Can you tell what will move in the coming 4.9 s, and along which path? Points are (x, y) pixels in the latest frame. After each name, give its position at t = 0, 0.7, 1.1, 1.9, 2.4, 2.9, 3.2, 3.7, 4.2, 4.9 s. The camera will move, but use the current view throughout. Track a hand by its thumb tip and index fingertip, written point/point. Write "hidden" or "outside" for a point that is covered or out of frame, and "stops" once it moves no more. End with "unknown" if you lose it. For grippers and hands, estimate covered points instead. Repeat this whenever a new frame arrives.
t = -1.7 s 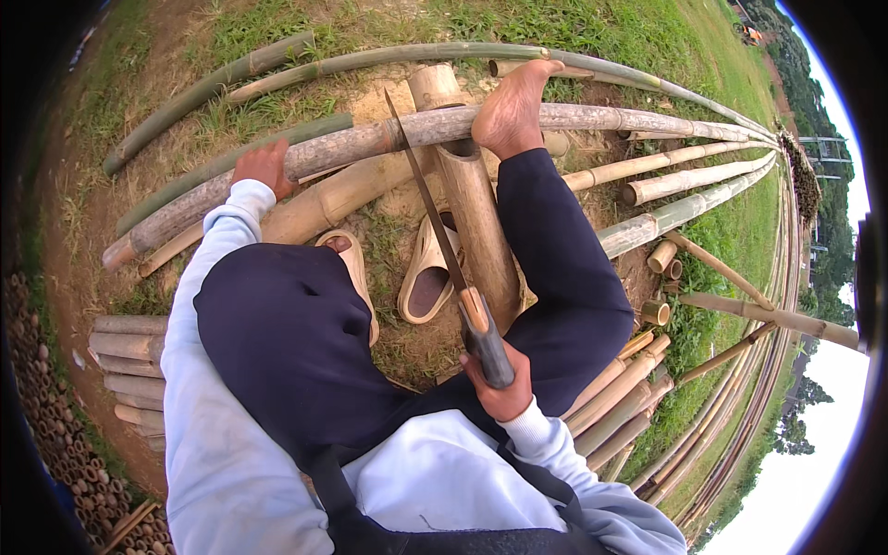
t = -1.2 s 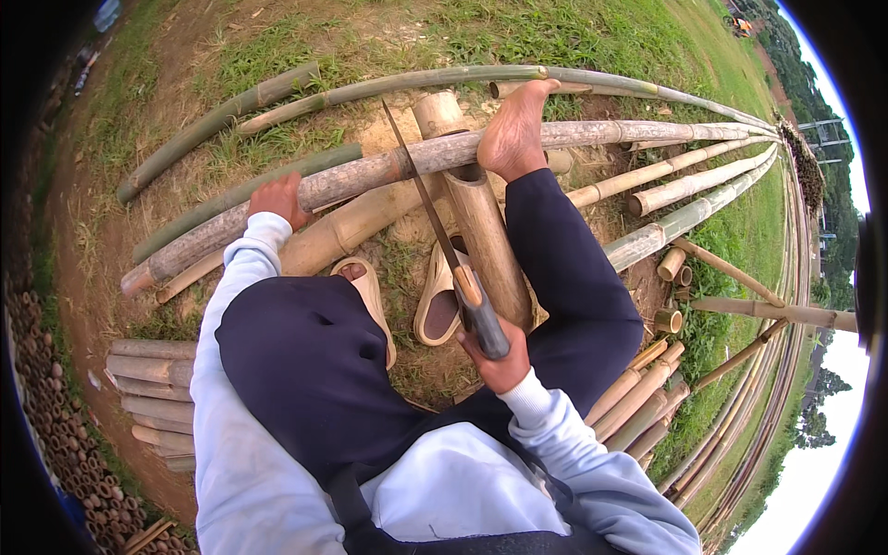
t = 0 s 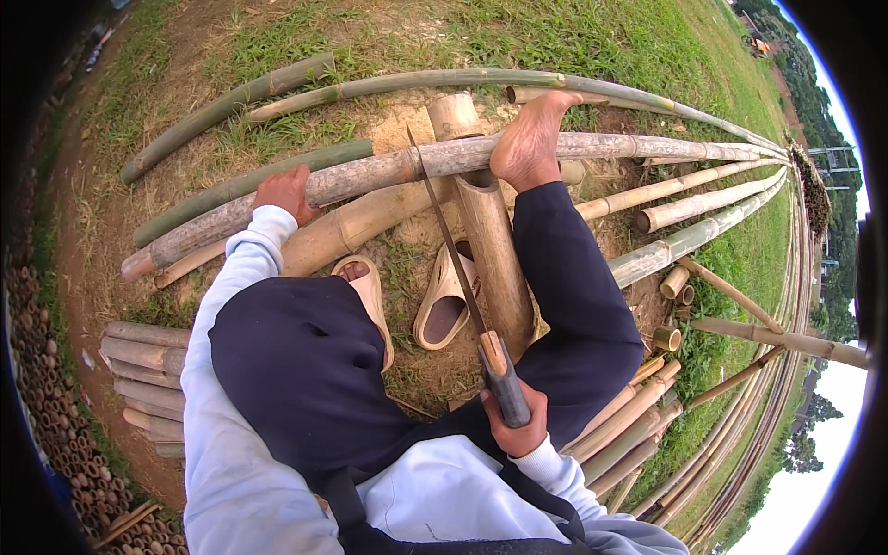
hand saw: (468, 296) (441, 207) (445, 212) (472, 306) (473, 312) (469, 306) (457, 262) (468, 295) (472, 308) (452, 227)
right hand: (482, 385)/(486, 361) (453, 299)/(466, 299) (459, 301)/(464, 291) (486, 388)/(488, 359) (487, 392)/(488, 365) (485, 389)/(485, 362) (470, 346)/(475, 330) (479, 382)/(481, 360) (483, 391)/(485, 365) (467, 321)/(471, 310)

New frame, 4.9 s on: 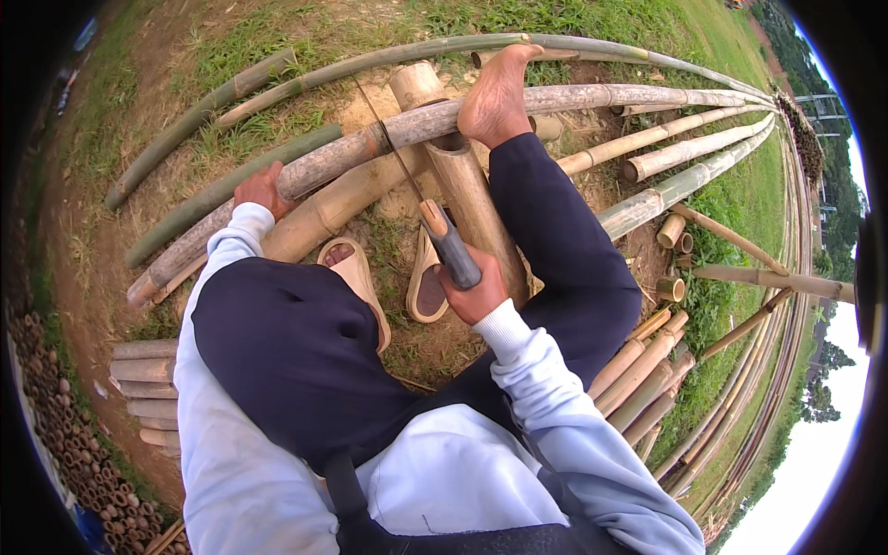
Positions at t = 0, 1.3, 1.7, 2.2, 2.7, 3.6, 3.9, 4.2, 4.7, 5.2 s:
hand saw: (418, 191) (455, 195) (451, 173) (462, 199) (455, 204) (787, 207) (732, 167) (714, 162) (702, 149) (719, 162)
long weathered bamboo pole: (579, 96) (579, 96) (579, 96) (579, 96) (579, 96) (579, 96) (579, 96) (604, 92) (623, 94) (597, 83)
short weathered bamboo section: (243, 203) (146, 356) (175, 415) (267, 490) (259, 478) hidden hidden hidden hidden hidden
left hand: (286, 204)/(276, 174) (182, 346)/(171, 310) (192, 418)/(174, 390) (288, 490)/(273, 463) (290, 455)/(275, 443) (193, 175)/(178, 146) (409, 103)/(400, 79) (463, 136)/(451, 101) (447, 142)/(437, 108) (241, 200)/(231, 156)
right hand: (448, 284)/(451, 273) (502, 284)/(506, 286) (509, 278)/(515, 287) (494, 269)/(492, 255) (507, 287)/(516, 296) (765, 295)/(763, 297) (693, 226)/(691, 236) (676, 226)/(676, 238) (658, 218)/(658, 234) (660, 209)/(659, 225)

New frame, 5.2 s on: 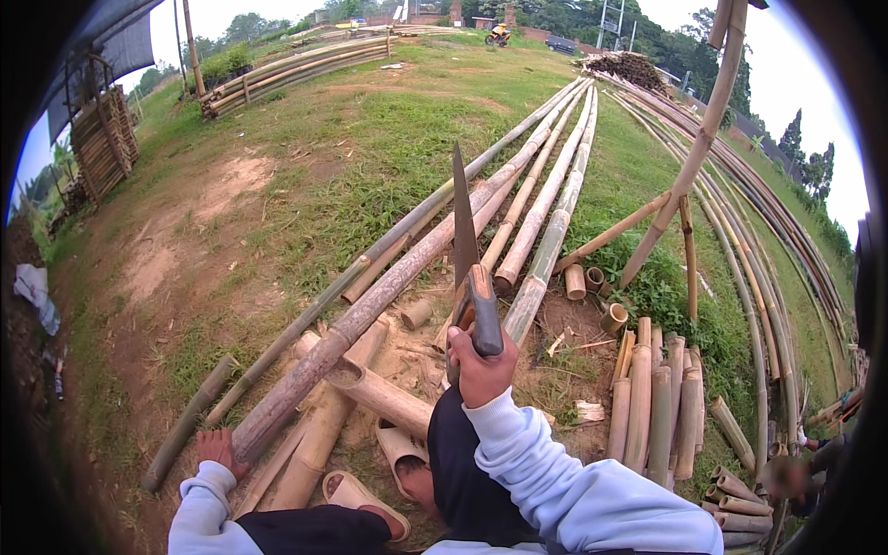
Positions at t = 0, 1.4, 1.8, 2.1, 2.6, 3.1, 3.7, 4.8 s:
hand saw: (468, 257) (405, 283) (391, 277) (391, 276) (381, 280) (402, 271) (421, 270) (434, 267)
long weathered bamboo pole: (409, 264) (360, 346) stops
thin split bamboo strip: (277, 462) (277, 462) (250, 435) (255, 429) (191, 429) (183, 472) (226, 480) (262, 423)
left hand: (248, 465)/(227, 436) (253, 452)/(249, 453) (282, 471)/(275, 465) (280, 467)/(280, 462) (246, 442)/(236, 430) (236, 424)/(234, 409) (281, 420)/(279, 398) (310, 405)/(295, 407)
right hand: (454, 329)/(464, 337) (440, 316)/(448, 323) (428, 319)/(436, 331) (428, 318)/(436, 333) (427, 323)/(426, 324) (426, 307)/(433, 309) (440, 303)/(447, 307) (444, 313)/(451, 315)

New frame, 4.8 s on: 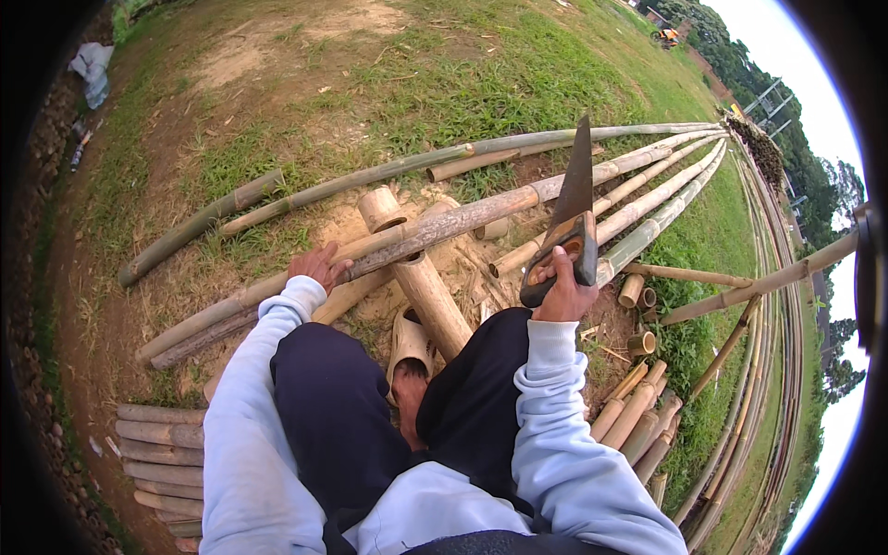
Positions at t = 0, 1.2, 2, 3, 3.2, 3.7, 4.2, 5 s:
hand saw: (574, 201) (572, 211) (568, 208) (564, 208) (564, 210) (561, 204) (534, 183) (409, 287)
long weathered bamboo pole: (506, 204) (506, 204) (506, 204) (455, 220) (461, 219) (473, 214) (446, 226) (415, 230)
thin split bamboo strip: (319, 265) (317, 267) (285, 276) (284, 278) (287, 276) (291, 277) (261, 289) (248, 288)
left hand: (348, 261)/(329, 256) (324, 265)/(335, 253) (337, 260)/(324, 250) (320, 297)/(315, 256) (324, 294)/(324, 245) (323, 291)/(317, 267) (271, 314)/(264, 283) (277, 304)/(267, 277)
right hand: (558, 248)/(563, 254) (567, 247)/(571, 250) (576, 243)/(572, 255) (567, 246)/(570, 247) (567, 245)/(571, 244) (561, 244)/(565, 250) (539, 252)/(542, 260) (431, 370)/(441, 362)

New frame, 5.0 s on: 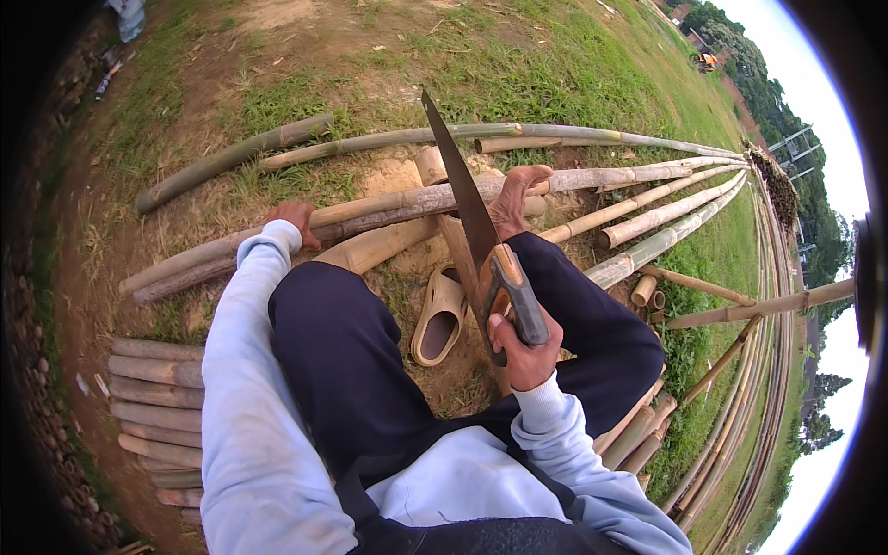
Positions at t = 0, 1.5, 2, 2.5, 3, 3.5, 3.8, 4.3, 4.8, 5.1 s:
hand saw: (481, 236) (432, 206) (428, 196) (432, 209) (433, 218) (445, 252) (440, 246) (434, 226) (430, 206) (452, 259)
long weathered bamboo pole: (479, 190) (458, 192) (464, 188) stops
right hand: (492, 319)/(499, 313) (444, 274)/(454, 280) (441, 263)/(450, 272) (436, 281)/(447, 288) (444, 286)/(453, 287) (458, 322)/(464, 316) (451, 321)/(457, 314) (447, 304)/(454, 301) (437, 280)/(448, 285) (461, 330)/(470, 329)

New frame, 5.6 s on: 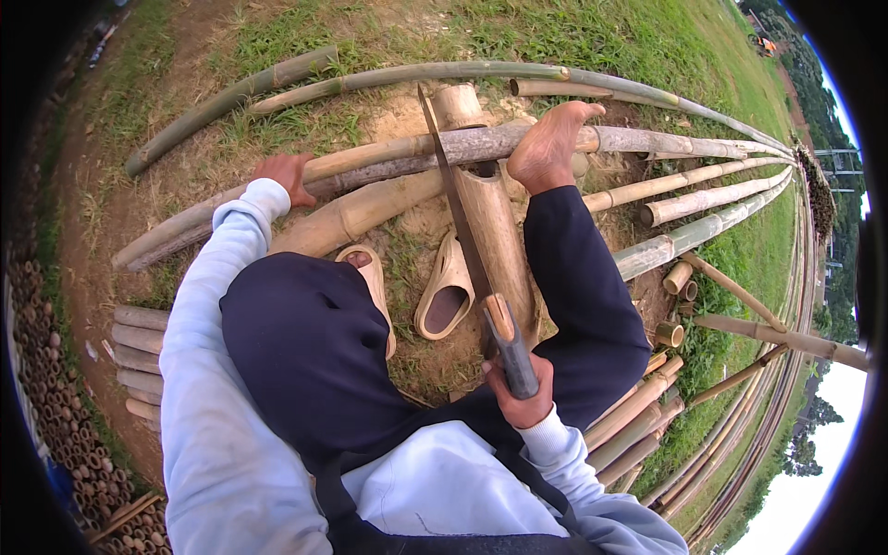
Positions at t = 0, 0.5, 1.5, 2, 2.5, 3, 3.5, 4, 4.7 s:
hand saw: (473, 264) (445, 164) (478, 279) (480, 290) (476, 288) (468, 263) (449, 196) (445, 160) (452, 200)
thin split bamboo strip: (271, 183) (213, 247) stops
left hand: (306, 202)/(305, 158) (308, 215)/(293, 171) (321, 193)/(313, 163) (320, 194)/(311, 164) (320, 192)/(311, 162) stops
right hand: (480, 353)/(490, 353) (444, 244)/(456, 250) (481, 368)/(486, 354) (485, 382)/(490, 369) (479, 375)/(485, 362) (474, 362)/(481, 340) (451, 299)/(467, 303) (446, 243)/(459, 248) (455, 298)/(467, 299)

